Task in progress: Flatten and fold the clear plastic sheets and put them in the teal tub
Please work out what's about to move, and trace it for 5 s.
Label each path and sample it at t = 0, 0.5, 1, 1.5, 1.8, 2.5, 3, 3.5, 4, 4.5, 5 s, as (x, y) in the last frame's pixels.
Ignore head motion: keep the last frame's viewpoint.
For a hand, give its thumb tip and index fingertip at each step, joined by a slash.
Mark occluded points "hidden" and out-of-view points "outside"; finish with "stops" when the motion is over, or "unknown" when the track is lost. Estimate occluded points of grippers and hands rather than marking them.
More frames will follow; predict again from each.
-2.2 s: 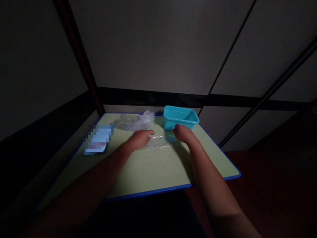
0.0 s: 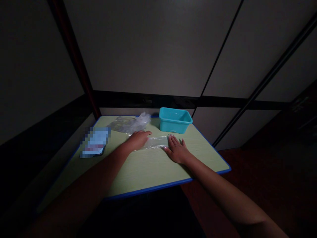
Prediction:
folded clear plastic sheet: (156, 142) (154, 143) (150, 143) (151, 143) (150, 143) (150, 143) (149, 143) (152, 143) stops
left hand: (147, 138)/(151, 134) (166, 147)/(166, 138) (178, 157)/(174, 142) (177, 155)/(170, 142) (176, 155)/(169, 142) (176, 156)/(167, 143) (175, 156)/(166, 143) (169, 150)/(160, 139) stops

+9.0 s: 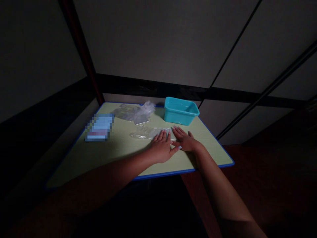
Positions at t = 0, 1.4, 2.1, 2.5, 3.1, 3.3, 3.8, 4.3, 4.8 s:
folded clear plastic sheet: (154, 133) (154, 134) (158, 134) (160, 133) stops
left hand: (180, 147)/(170, 134) (177, 150)/(175, 133) (171, 143)/(163, 131) unknown
right hand: (171, 141)/(172, 128) (170, 141)/(172, 128) (170, 141)/(172, 128) (170, 141)/(172, 128) (175, 137)/(174, 128) (176, 136)/(174, 128) (174, 138)/(174, 128) stops

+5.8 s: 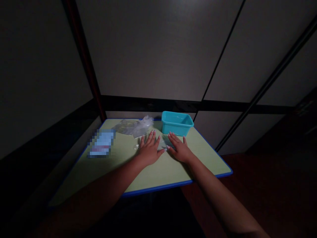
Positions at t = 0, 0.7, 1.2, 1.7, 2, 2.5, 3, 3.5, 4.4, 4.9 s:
folded clear plastic sheet: (161, 145) (160, 145) (153, 146) (156, 146) (157, 146) (161, 145) (162, 145) (161, 145) (160, 145) (157, 143)
left hand: (164, 149)/(160, 137) (162, 148)/(156, 139) (145, 133)/(138, 126) (145, 134)/(140, 124) (165, 150)/(164, 138) (161, 150)/(158, 140) (158, 148)/(151, 138) (156, 145)/(151, 136) unknown

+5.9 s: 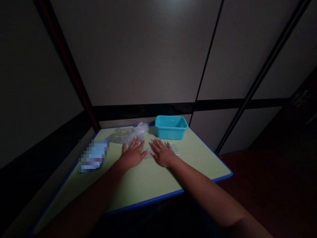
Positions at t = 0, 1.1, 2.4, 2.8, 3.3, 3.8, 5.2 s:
right hand: (152, 154)/(151, 142) (173, 157)/(176, 140) (153, 158)/(154, 145) (156, 158)/(158, 145) (161, 156)/(163, 144) (162, 156)/(163, 144) unknown

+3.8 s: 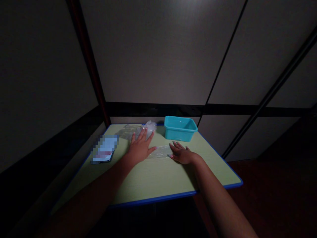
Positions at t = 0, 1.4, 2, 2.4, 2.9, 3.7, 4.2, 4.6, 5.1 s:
folded clear plastic sheet: (159, 152) (162, 151) (162, 151) (162, 151) (162, 152) (167, 151) stops
left hand: (156, 148)/(154, 133) (161, 156)/(156, 144) (169, 165)/(169, 149) (163, 155)/(159, 144) (160, 153)/(154, 141) (163, 159)/(165, 149) unknown

